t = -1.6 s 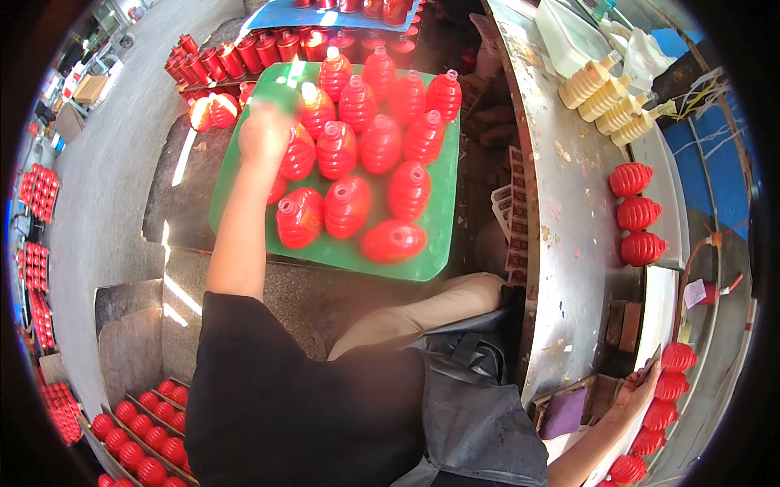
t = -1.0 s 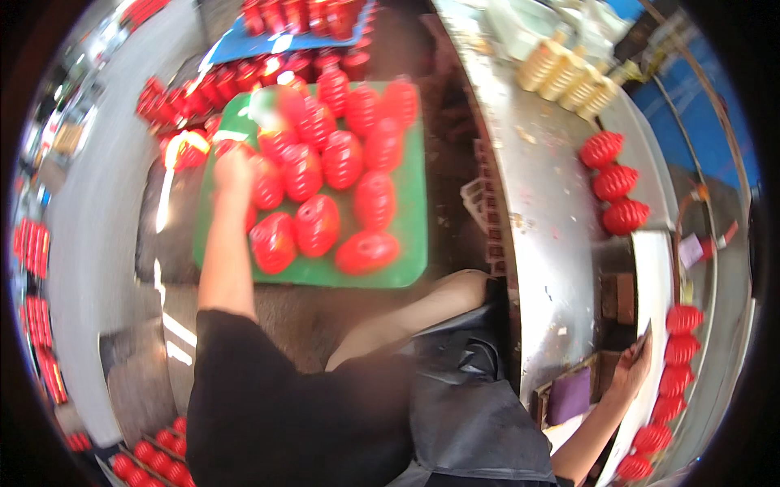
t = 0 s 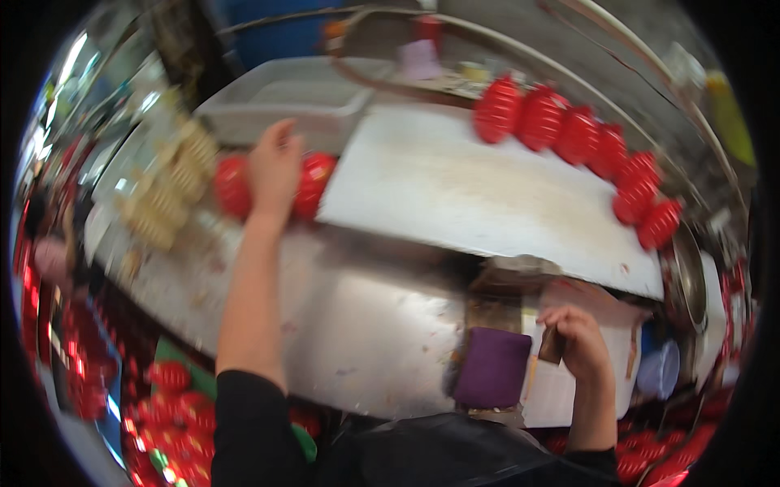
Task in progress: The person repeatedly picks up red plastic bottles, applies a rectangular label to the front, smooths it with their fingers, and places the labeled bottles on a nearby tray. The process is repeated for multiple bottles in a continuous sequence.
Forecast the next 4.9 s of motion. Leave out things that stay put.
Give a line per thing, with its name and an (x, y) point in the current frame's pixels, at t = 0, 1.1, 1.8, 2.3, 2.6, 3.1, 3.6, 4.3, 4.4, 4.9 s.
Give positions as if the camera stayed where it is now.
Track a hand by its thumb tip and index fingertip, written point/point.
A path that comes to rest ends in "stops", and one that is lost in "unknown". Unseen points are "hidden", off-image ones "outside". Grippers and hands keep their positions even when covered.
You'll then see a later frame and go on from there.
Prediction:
red ribbed plastic bottle: (496, 111) (503, 128) (493, 337) (477, 320) (475, 313) (488, 315) (504, 323) (509, 325) stops
gold rectangular label: hidden hidden hidden (633, 360) (628, 356) (590, 388) (569, 374) (523, 333) (531, 334) (529, 328)
flat brown scraper: (553, 343) (533, 134) (536, 348) (587, 389) (601, 400) (597, 402) (590, 405) (557, 387) (550, 383) (552, 365)
left hand: (298, 137)/(289, 123) (400, 250)/(407, 241) (503, 311)/(494, 276) (484, 370)/(462, 293) (477, 353)/(473, 294) (493, 368)/(477, 293) (499, 367)/(489, 291) (520, 317)/(496, 270) (518, 333)/(492, 275) (518, 355)/(499, 290)
right hand: (558, 325)/(550, 323) (513, 93)/(522, 90) (535, 292)/(530, 282) (603, 398)/(606, 390) (622, 372)/(620, 374) (559, 422)/(575, 402) (578, 364)/(569, 369) (513, 395)/(516, 375) (534, 353)/(541, 333) (534, 328)/(536, 282)

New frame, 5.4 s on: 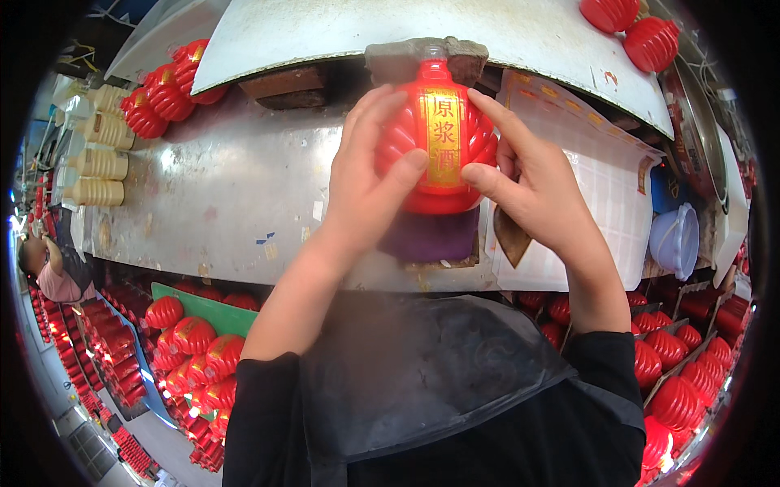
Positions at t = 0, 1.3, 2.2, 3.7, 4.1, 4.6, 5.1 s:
flat brown scraper: (512, 234) (502, 233) (513, 213) (463, 112) (438, 222) (432, 233) (453, 91)
left hand: (427, 159)/(398, 96) (429, 151)/(399, 98) (439, 163)/(394, 95) (442, 165)/(418, 87) (410, 137)/(396, 85) (408, 134)/(390, 84) (434, 141)/(398, 78)
right hand: (468, 174)/(475, 100) (453, 167)/(470, 87) (474, 146)/(467, 92) (462, 109)/(451, 72) (461, 239)/(448, 231) (459, 243)/(450, 239) (463, 93)/(460, 62)

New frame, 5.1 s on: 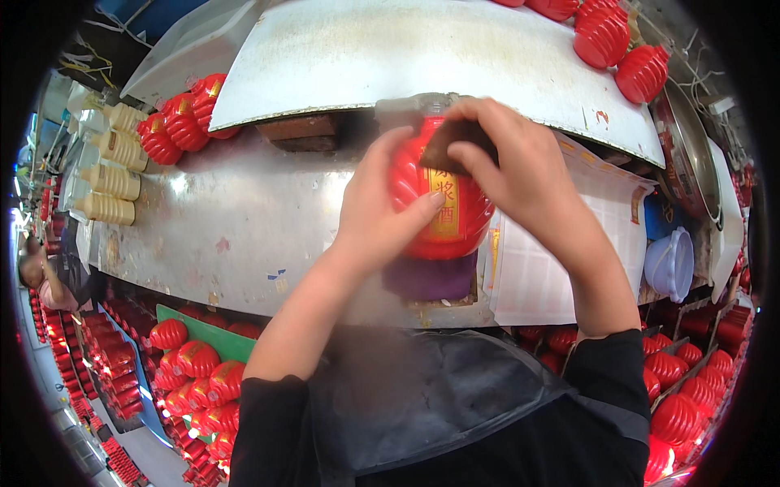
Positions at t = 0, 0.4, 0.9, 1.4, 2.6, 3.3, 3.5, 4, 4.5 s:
gold rectangular label: (444, 198) (446, 197) (443, 197) (448, 217) (439, 190) stops
flat brown scraper: (453, 146) (481, 143) (475, 147) (466, 157) (439, 279) (482, 282) (481, 282) (495, 282) (496, 282)
left hand: (436, 191)/(404, 130) (435, 149)/(421, 141) (426, 137)/(424, 142) (453, 192)/(422, 140) (414, 177)/(399, 139) (432, 218)/(397, 161) (427, 220)/(395, 160) (423, 230)/(388, 161) (436, 237)/(413, 171)
right hand: (463, 147)/(460, 119) (477, 140)/(474, 113) (476, 145)/(472, 115) (472, 153)/(468, 123) (462, 293)/(451, 287) (456, 231)/(485, 166) (457, 226)/(483, 159) (465, 228)/(483, 163) (465, 229)/(486, 165)

